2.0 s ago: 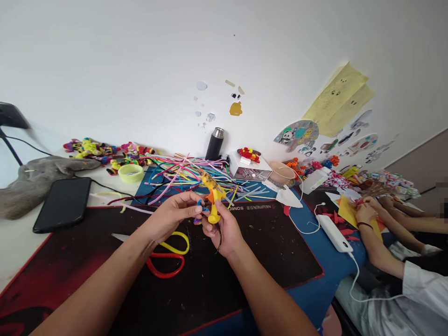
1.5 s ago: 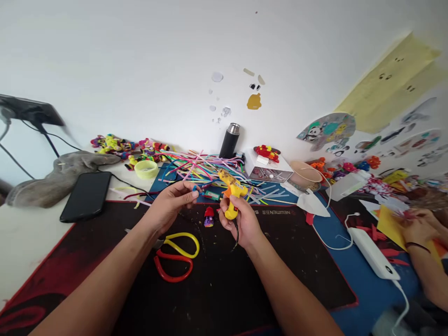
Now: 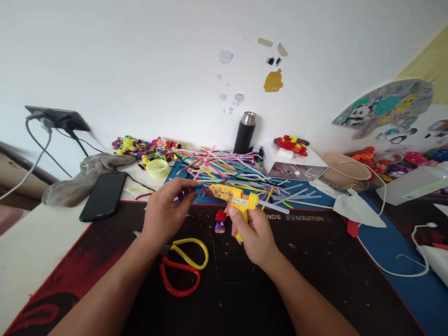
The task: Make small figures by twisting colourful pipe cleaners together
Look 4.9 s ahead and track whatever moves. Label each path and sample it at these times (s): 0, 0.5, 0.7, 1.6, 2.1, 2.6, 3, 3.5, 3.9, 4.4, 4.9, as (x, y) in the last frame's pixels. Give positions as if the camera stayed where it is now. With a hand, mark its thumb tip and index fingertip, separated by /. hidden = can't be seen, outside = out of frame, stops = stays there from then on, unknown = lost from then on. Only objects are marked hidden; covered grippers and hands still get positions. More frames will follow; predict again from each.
right hand: (231, 205)/(227, 221) (229, 206)/(233, 228) stops

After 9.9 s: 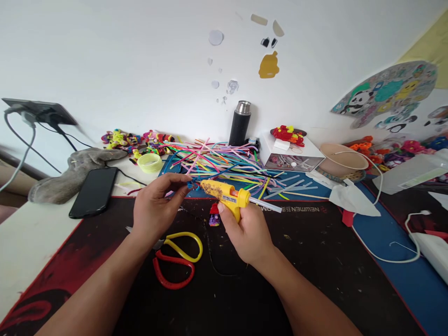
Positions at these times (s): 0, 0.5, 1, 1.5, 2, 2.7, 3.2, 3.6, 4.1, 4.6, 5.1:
yellow hot glue gun: (227, 195) (227, 195) (225, 195) (237, 186) (235, 186) (237, 187) (240, 185) (237, 188) (233, 190) (232, 191) (227, 195)
small blue pipe cleaner figure: (192, 186) (191, 186) (182, 181) (202, 190) (210, 200) (213, 204) (216, 199) (215, 201) (213, 204) (197, 188) (196, 187)
left hand: (187, 186)/(189, 181) (187, 185)/(189, 180) (182, 181)/(181, 175) (199, 192)/(198, 188) (207, 201)/(209, 198) (210, 205)/(212, 200) (211, 192)/(211, 200) (215, 200)/(207, 210) (215, 203)/(207, 211) (202, 187)/(194, 197) (198, 186)/(192, 194)
right hand: (219, 205)/(225, 221) (219, 205)/(225, 220) (217, 206)/(226, 222) (221, 194)/(221, 201) (220, 196)/(220, 204) (220, 197)/(223, 206) (222, 195)/(226, 206) (222, 199)/(223, 205) (220, 201)/(223, 209) (222, 197)/(215, 200) (218, 203)/(226, 223)

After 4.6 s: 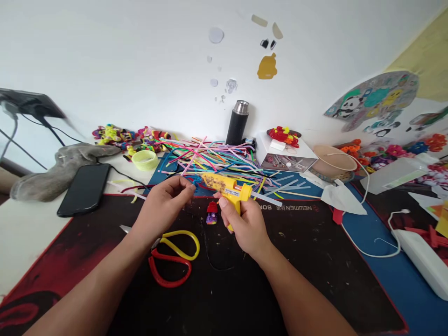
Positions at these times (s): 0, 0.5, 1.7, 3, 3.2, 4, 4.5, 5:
yellow hot glue gun: (230, 189) (225, 193) (224, 194) (224, 194) (225, 194) (225, 194) (228, 191) (239, 183)
left hand: (200, 185)/(191, 195) (196, 183)/(189, 192) (196, 184)/(189, 191) (193, 182)/(188, 190) (193, 182)/(187, 190) (192, 182)/(187, 189) (189, 179)/(185, 186) (201, 184)/(196, 192)
right hand: (220, 195)/(213, 198) (216, 201)/(224, 221) (214, 201)/(216, 214) (216, 203)/(218, 214) (216, 203)/(218, 213) (216, 203)/(219, 215) (218, 199)/(225, 218) (224, 189)/(224, 203)

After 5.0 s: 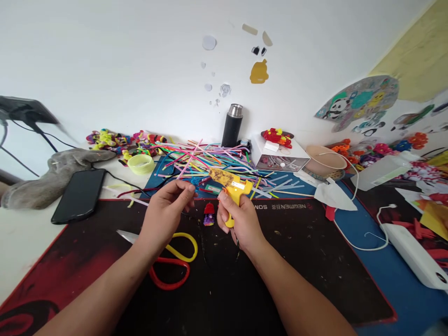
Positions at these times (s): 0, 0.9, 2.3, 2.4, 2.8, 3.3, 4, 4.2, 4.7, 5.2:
yellow hot glue gun: (234, 184) (225, 190) (234, 186) (230, 186) (223, 191) stops
small blue pipe cleaner figure: (197, 190) (208, 193) (190, 184) (183, 180) (186, 183) stops
left hand: (197, 186)/(192, 194) (207, 197)/(206, 203) (192, 186)/(187, 193) (184, 181)/(180, 187) (185, 182)/(182, 189) stops
right hand: (219, 191)/(220, 204) (209, 196)/(211, 204) (218, 189)/(217, 203) (220, 188)/(213, 200) (215, 197)/(211, 211) (213, 200)/(219, 224) stops

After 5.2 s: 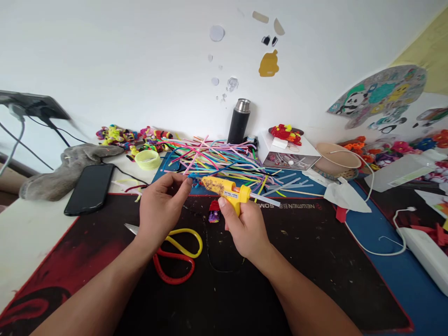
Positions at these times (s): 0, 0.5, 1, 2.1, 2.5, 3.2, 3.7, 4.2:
yellow hot glue gun: (229, 190) (228, 192) (228, 191) (226, 193) (225, 194) (226, 193) (235, 183) (292, 222)
small blue pipe cleaner figure: (193, 178) (194, 178) (193, 177) (191, 179) (191, 179) (189, 176) (158, 159) (182, 179)
left hand: (193, 179)/(190, 187) (192, 180)/(189, 187) (190, 180)/(188, 186) (187, 180)/(188, 183) (187, 179)/(188, 182) (185, 178)/(185, 182) (162, 162)/(158, 166) (181, 172)/(179, 180)
right hand: (220, 197)/(227, 223) (218, 198)/(227, 225) (220, 199)/(228, 222) (216, 201)/(220, 220) (216, 201)/(221, 222) (216, 199)/(222, 219) (227, 186)/(223, 201) (293, 212)/(276, 218)

